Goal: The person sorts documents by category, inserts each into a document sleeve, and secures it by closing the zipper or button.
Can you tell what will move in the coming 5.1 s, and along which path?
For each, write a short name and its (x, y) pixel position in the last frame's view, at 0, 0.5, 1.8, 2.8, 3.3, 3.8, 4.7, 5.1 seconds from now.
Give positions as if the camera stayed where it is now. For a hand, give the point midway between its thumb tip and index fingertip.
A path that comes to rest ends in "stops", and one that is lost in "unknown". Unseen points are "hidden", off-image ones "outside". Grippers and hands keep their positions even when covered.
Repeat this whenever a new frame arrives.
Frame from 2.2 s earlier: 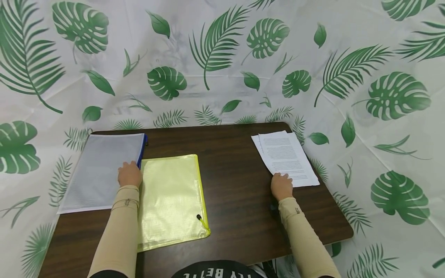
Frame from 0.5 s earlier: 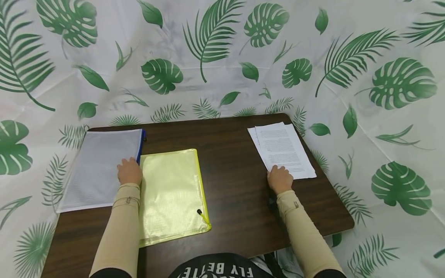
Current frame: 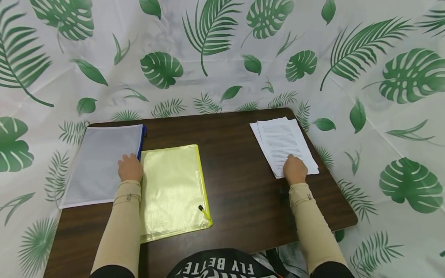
stack of printed white papers: (284, 147) (282, 147) (282, 148) (279, 148) (279, 148) (279, 148) (278, 145) (272, 144)
right hand: (291, 162) (309, 159) (310, 159) (308, 155) (307, 158) (307, 159) (303, 158) (297, 158)

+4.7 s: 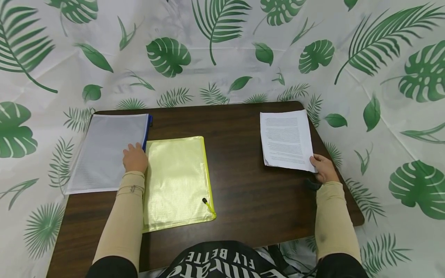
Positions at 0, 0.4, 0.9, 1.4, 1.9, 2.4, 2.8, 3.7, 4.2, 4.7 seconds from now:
stack of printed white papers: (286, 141) (281, 139) (273, 138) (270, 137) (265, 137) (264, 138) (263, 137) (259, 137) (255, 138) (255, 138)
translucent document sleeve with blue zipper: (108, 153) (108, 153) (108, 153) (109, 152) (112, 153) (115, 154) (117, 154) (119, 154) (122, 154) (126, 154)
yellow zippered document sleeve: (177, 182) (177, 182) (177, 182) (177, 182) (177, 182) (177, 182) (177, 182) (177, 182) (177, 182) (186, 182)
left hand: (142, 148) (141, 148) (142, 148) (142, 148) (144, 148) (148, 149) (150, 149) (152, 149) (154, 149) (157, 149)
right hand: (312, 155) (306, 155) (299, 153) (296, 152) (291, 151) (291, 151) (291, 151) (286, 151) stops

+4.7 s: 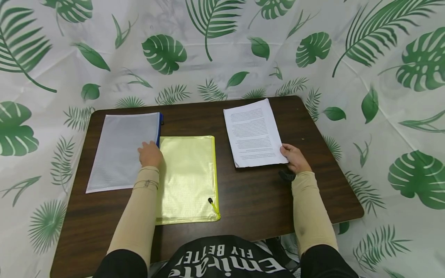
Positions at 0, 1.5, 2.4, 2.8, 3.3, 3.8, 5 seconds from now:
stack of printed white papers: (253, 134) (244, 133) (241, 133) (236, 132) (236, 132) (228, 134) (223, 135)
translucent document sleeve with blue zipper: (124, 151) (128, 151) (132, 150) (135, 150) (136, 149) (139, 149) (145, 148)
yellow zippered document sleeve: (185, 178) (188, 179) (190, 180) (192, 180) (192, 181) (193, 182) (197, 182)
left hand: (155, 146) (159, 146) (162, 146) (165, 145) (165, 144) (168, 144) (173, 144)
right hand: (281, 145) (271, 144) (267, 143) (264, 143) (263, 143) (257, 142) (252, 142)

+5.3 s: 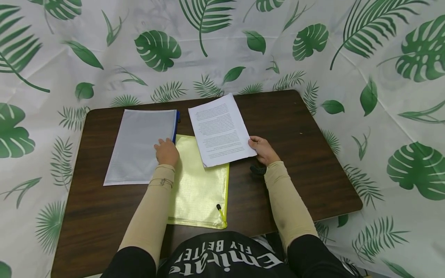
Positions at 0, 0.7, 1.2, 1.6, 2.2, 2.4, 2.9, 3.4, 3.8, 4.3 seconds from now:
stack of printed white papers: (220, 132) (216, 133) (215, 134) (214, 134) (214, 135) (212, 134) (210, 134) (207, 135) (205, 135) (202, 137)
right hand: (249, 139) (245, 139) (244, 140) (244, 140) (243, 140) (240, 140) (238, 140) (234, 142) (231, 144) (227, 146)

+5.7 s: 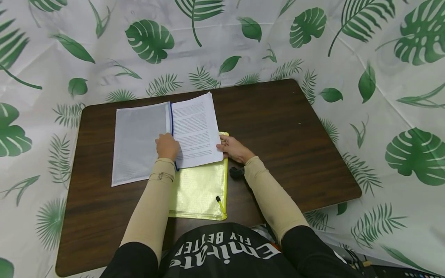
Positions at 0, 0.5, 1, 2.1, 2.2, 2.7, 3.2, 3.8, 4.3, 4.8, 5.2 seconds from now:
stack of printed white papers: (194, 132) (193, 131) (187, 131) (187, 134) (187, 134) (187, 134) (186, 135) (185, 135) stops

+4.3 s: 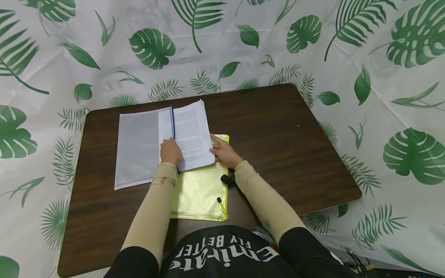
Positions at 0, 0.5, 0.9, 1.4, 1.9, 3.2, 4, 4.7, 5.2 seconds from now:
stack of printed white papers: (186, 137) (183, 136) (183, 136) (183, 137) (180, 137) (179, 138) stops
right hand: (212, 141) (209, 141) (209, 142) (209, 142) (206, 142) (205, 143) (206, 143) stops

